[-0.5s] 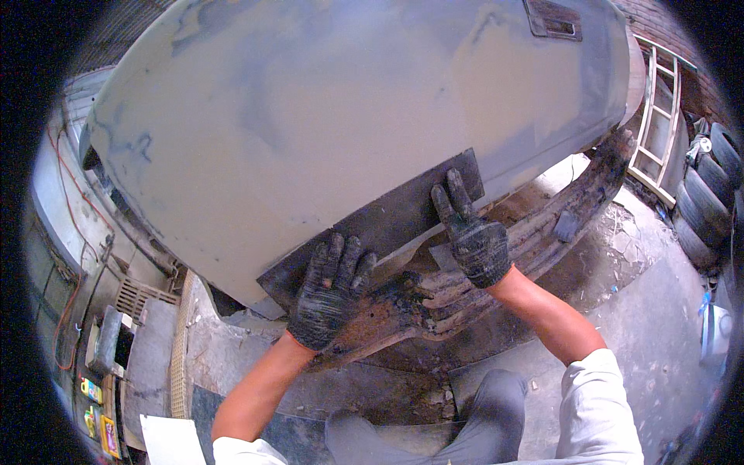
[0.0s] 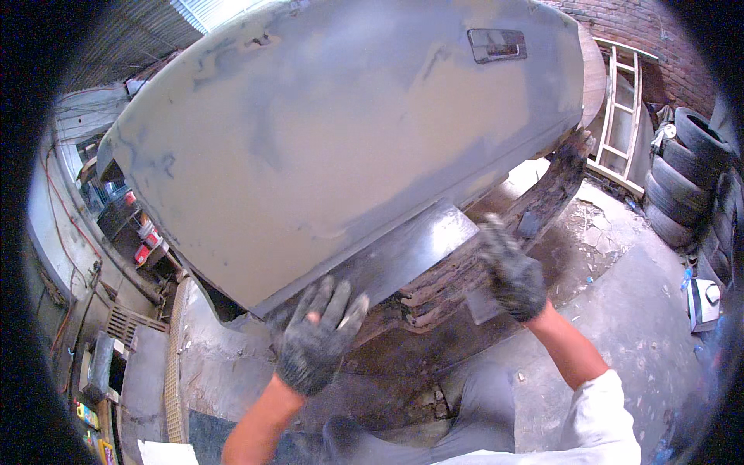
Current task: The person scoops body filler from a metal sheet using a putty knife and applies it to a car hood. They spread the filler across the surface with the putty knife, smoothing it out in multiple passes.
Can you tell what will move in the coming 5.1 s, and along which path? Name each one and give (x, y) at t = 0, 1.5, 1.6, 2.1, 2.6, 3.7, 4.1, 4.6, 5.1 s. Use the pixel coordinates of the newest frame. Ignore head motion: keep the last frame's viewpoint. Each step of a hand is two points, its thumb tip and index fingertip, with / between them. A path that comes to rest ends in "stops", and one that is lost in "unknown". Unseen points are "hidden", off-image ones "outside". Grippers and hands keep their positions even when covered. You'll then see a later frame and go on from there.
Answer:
long dark metal sheet: (381, 263) (262, 409) (261, 408) (261, 401) (285, 391) (309, 385) (329, 376) (315, 375) (374, 348)
small metal putty knife: (485, 303) (315, 193) (323, 200) (373, 234) (409, 355) (425, 349) (368, 352) (425, 382) (486, 280)
left hand: (346, 330)/(361, 301) (326, 424)/(305, 413) (324, 423)/(304, 412) (319, 420)/(301, 406) (347, 406)/(344, 398) (366, 416)/(366, 414) (383, 420)/(385, 418) (362, 413)/(362, 413) (376, 400)/(364, 384)
right hand: (497, 264)/(485, 231) (321, 220)/(283, 205) (329, 230)/(291, 215) (365, 285)/(344, 246) (416, 352)/(423, 344) (430, 355)/(432, 343) (385, 357)/(382, 346) (430, 376)/(425, 376) (490, 296)/(493, 277)

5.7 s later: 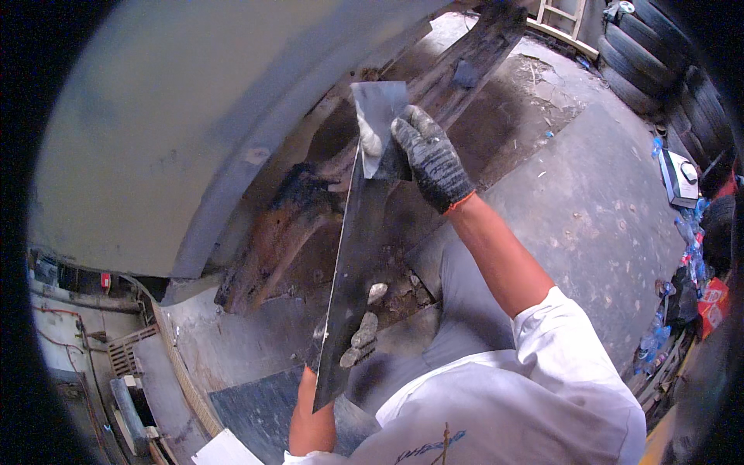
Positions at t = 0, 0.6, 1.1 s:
long dark metal sheet: (358, 262) (375, 218) (389, 156)
small metal putty knife: (381, 128) (318, 330) (477, 235)
left hand: (336, 301)/(361, 283) (357, 259)/(393, 255) (374, 173)/(358, 168)
right hand: (392, 128)/(396, 118) (343, 319)/(332, 299) (482, 252)/(483, 246)

